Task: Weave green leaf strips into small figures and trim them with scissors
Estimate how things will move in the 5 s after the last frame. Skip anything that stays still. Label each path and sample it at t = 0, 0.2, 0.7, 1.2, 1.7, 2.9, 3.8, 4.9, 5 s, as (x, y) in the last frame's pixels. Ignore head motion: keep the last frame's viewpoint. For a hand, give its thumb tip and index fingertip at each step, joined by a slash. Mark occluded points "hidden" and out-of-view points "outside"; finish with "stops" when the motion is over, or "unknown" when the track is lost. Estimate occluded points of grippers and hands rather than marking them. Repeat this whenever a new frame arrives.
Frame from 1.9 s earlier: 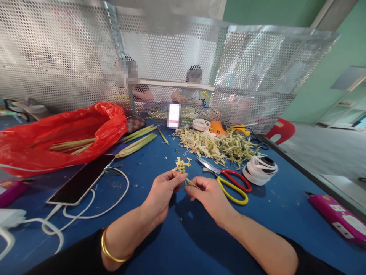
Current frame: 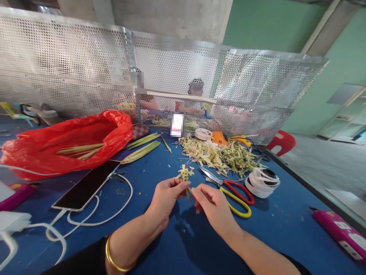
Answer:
small woven leaf figure: (185, 175) (192, 180) (198, 188) (207, 174) hidden hidden hidden hidden hidden
wide green corn husk: (141, 153) (141, 153) (141, 153) (141, 153) (141, 153) hidden (191, 162) (166, 162) (170, 159)
left hand: (191, 181)/(188, 189) (197, 188)/(191, 194) (202, 198)/(197, 201) (183, 173)/(180, 174) (189, 183)/(187, 182) unknown
right hand: (193, 189)/(196, 202) (197, 182)/(198, 181) (199, 180)/(200, 188) (215, 165)/(212, 169) (192, 200)/(190, 195) (194, 199)/(190, 196) (193, 167)/(193, 175) (203, 169)/(200, 160) (206, 168)/(203, 158)

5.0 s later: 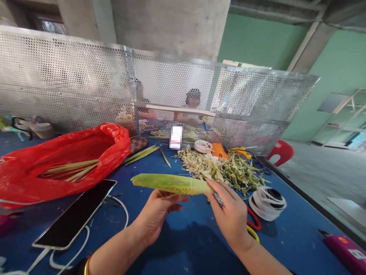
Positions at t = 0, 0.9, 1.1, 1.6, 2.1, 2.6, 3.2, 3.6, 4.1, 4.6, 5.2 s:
wide green corn husk: (172, 184) (186, 196) (177, 192) (175, 193) (173, 196) (173, 197) (176, 211) (169, 194) (174, 202) (167, 193) (171, 203)
crumpled white tissue: hidden hidden hidden hidden hidden (221, 137) (164, 188) (167, 205) (193, 176) (166, 208) (171, 191)
left hand: (186, 195)/(185, 189) (186, 189)/(188, 197) (177, 183)/(178, 188) (175, 184)/(177, 188) (175, 184)/(179, 190) (176, 184)/(179, 190) (176, 193)/(181, 190) (164, 182)/(167, 186) (173, 182)/(177, 188) (161, 181)/(165, 182) (165, 180)/(170, 182)
right hand: (210, 192)/(207, 181) (191, 207)/(194, 209) (198, 203)/(201, 208) (231, 155)/(230, 157) unknown

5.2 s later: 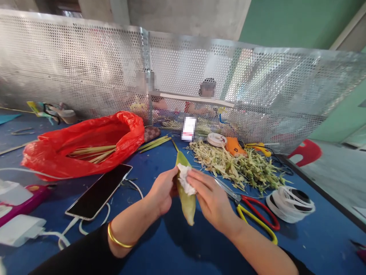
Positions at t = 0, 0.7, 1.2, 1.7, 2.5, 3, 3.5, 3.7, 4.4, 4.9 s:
wide green corn husk: (186, 189) (180, 176) (184, 174) (187, 161) (182, 193) (173, 176) (180, 183) (192, 173) (187, 165) (194, 185)
crumpled white tissue: (186, 179) (204, 170) (203, 172) (197, 183) (185, 191) (208, 184) (219, 161) stops
left hand: (178, 168)/(184, 170) (173, 161)/(180, 164) (180, 161)/(185, 166) (190, 169)/(189, 167) (178, 169)/(187, 174) (167, 159)/(176, 162) (179, 162)/(188, 167) (195, 179)/(191, 177) (189, 174)/(185, 179) (192, 185)/(192, 192)
right hand: (202, 187)/(189, 177) (211, 180)/(202, 172) (207, 173)/(200, 174) (199, 188)/(193, 184) (193, 202)/(176, 191) (210, 173)/(207, 179) (188, 193)/(187, 197) (196, 183)/(201, 194) (195, 184)/(196, 191) (208, 183)/(207, 184)

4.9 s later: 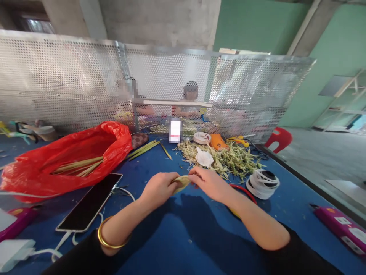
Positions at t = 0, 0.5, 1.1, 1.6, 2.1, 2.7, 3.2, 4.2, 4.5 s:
wide green corn husk: (181, 183) (171, 182) (174, 169) (178, 173) (183, 170) (181, 173) (180, 170) stops
scissors with red and yellow handles: (234, 194) (225, 191) (214, 167) (212, 175) (212, 174) (215, 172) (218, 172) (213, 172) (212, 171)
left hand: (180, 182)/(180, 189) (191, 167)/(189, 168) (186, 152)/(185, 157) (192, 160)/(192, 164) (195, 161)/(198, 164) (197, 161)/(199, 163) (192, 158)/(195, 161) (198, 158)/(198, 164) (198, 158)/(197, 163)
right hand: (193, 178)/(194, 180) (235, 199)/(224, 182) (210, 173)/(210, 165) (207, 180)/(205, 170) (206, 178)/(205, 175) (207, 173)/(207, 171) (211, 176)/(210, 175) (203, 176)/(205, 178) (201, 174)/(205, 179)

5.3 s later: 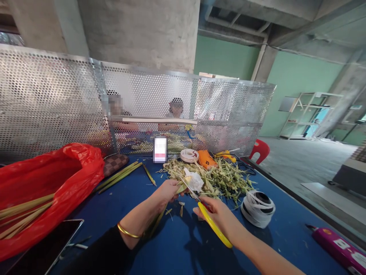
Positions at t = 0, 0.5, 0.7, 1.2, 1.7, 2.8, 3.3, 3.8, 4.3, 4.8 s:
wide green corn husk: (166, 203) (166, 207) (164, 209) (159, 232) outside (172, 221) (186, 228) (185, 227) (188, 235) (184, 232)
scissors with red and yellow handles: (204, 209) (208, 205) (209, 204) outside stops
left hand: (190, 186)/(188, 192) (191, 188)/(190, 193) (185, 183)/(184, 186) (177, 198)/(174, 191) (174, 234)/(173, 241) (187, 242)/(182, 227) (184, 246)/(182, 238) (171, 237)/(173, 212) (174, 255)/(183, 251) (179, 248)/(176, 206)

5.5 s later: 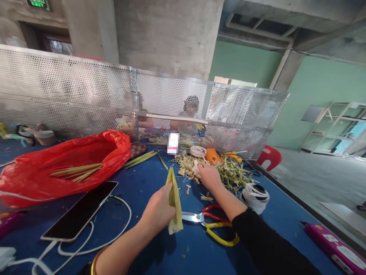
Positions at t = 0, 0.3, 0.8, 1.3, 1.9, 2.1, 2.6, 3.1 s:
wide green corn husk: (174, 200) (176, 205) (187, 207) (183, 221) (180, 213) (177, 217) (176, 206) (178, 203)
crumpled white tissue: (197, 169) (204, 168) (188, 183) (179, 190) (205, 174) (182, 189) (177, 210) (186, 202)
left hand: (168, 209)/(179, 193) (170, 211)/(180, 190) (178, 208)/(184, 178) (179, 215)/(183, 179) (176, 214)/(190, 187) (180, 212)/(186, 191) (174, 200)/(176, 178) (180, 190)/(177, 173)
right hand: (201, 172)/(198, 165) (205, 171)/(204, 166) (196, 187)/(191, 181) (188, 195)/(181, 194) (210, 177)/(204, 173) (188, 197)/(182, 189) (183, 218)/(179, 220) (192, 207)/(187, 205)

